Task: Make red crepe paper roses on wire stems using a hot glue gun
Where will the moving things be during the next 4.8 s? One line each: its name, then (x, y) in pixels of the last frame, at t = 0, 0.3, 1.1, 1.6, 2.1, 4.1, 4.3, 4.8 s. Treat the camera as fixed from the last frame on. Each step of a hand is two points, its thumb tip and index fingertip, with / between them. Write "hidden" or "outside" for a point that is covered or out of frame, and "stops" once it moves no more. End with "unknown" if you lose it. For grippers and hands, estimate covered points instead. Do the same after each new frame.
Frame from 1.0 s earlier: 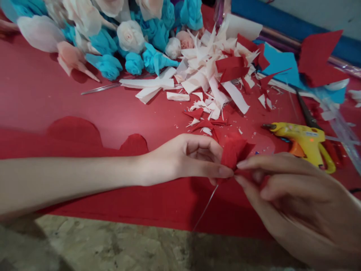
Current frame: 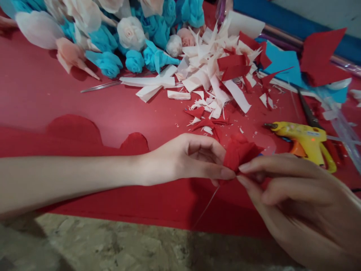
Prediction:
red crepe paper rose on wire stem: (239, 154) (239, 154) (236, 155) (236, 155) (222, 153) (219, 166) (220, 163) (222, 167)
left hand: (228, 177)/(228, 171) (228, 177)/(228, 171) (229, 179)/(236, 173) (228, 178)/(233, 172) (229, 178)/(236, 164) (229, 185)/(231, 176) (230, 187)/(226, 180) (227, 181)/(229, 177)
right hand: (243, 183)/(258, 205) (252, 181)/(264, 209) (253, 180)/(269, 208) (251, 183)/(268, 211) (248, 176)/(258, 170) (275, 152)/(274, 167) (276, 151)/(277, 125) (257, 169)/(250, 171)

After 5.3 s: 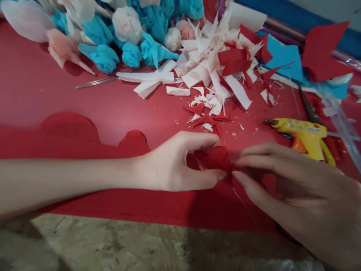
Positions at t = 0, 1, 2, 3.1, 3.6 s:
left hand: (225, 170)/(224, 167) (226, 169)/(225, 165) (226, 173)/(220, 172) (227, 178)/(224, 171) (228, 180)/(225, 175)
right hand: (241, 170)/(237, 168) (245, 166)/(238, 167) (240, 179)/(240, 181) (240, 183)/(253, 189) (242, 185)/(251, 183)

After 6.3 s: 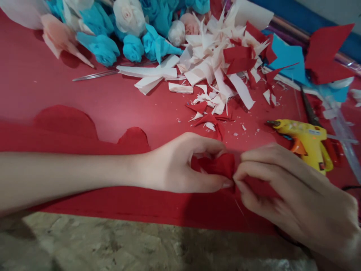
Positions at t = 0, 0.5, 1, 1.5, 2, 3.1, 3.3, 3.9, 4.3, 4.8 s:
right hand: (241, 173)/(237, 175) (247, 170)/(241, 177) (241, 172)/(235, 178) (240, 172)/(235, 178) (254, 169)/(248, 177) (238, 176)/(235, 180) (239, 175)/(236, 180) (248, 175)/(242, 181) (252, 177)/(246, 182) (257, 175)/(252, 181)

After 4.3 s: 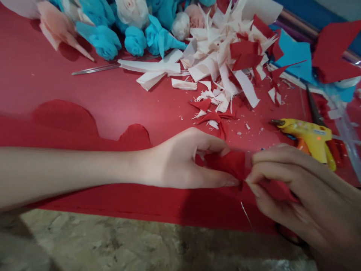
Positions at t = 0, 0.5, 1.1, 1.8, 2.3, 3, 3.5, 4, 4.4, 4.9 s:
right hand: (259, 177)/(252, 182) (264, 175)/(259, 182) (253, 176)/(246, 179) (253, 176)/(245, 177) (253, 183)/(248, 182) (267, 179)/(257, 181) (253, 181)/(246, 183) (256, 189)/(244, 183) (257, 191)/(249, 191) (260, 190)/(257, 188)

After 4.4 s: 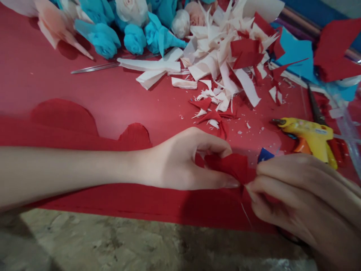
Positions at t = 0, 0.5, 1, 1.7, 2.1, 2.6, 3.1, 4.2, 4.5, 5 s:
red crepe paper rose on wire stem: (234, 166) (233, 165) (231, 164) (231, 165) (232, 165) (232, 164) (230, 162) stops
right hand: (258, 191)/(250, 190) (261, 190)/(258, 187) (271, 185)/(270, 184) (257, 183)/(251, 183) (255, 183)/(250, 182) (257, 186)/(249, 182) (274, 186)/(274, 195) (247, 181)/(241, 185) (263, 179)/(257, 182) (275, 153)/(273, 154)

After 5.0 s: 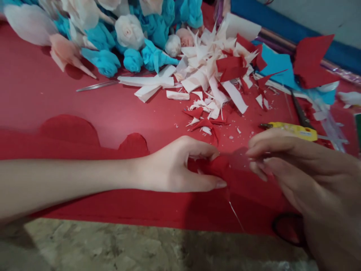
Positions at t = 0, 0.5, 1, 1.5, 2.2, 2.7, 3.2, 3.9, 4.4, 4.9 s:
red crepe paper rose on wire stem: (217, 167) (216, 167) (218, 166) (228, 167) (248, 158) (250, 165) (281, 166) hidden hidden hidden
left hand: (225, 184)/(219, 178) (231, 184)/(224, 174) (232, 187)/(218, 181) (240, 185)/(240, 182) (257, 193)/(273, 152) (262, 192)/(272, 190) unknown
right hand: (256, 156)/(252, 157) (258, 157)/(257, 160) (265, 165)/(272, 162) (266, 142)/(263, 144) (270, 187)/(247, 169) (263, 200)/(249, 177) (284, 207)/(270, 194) unknown

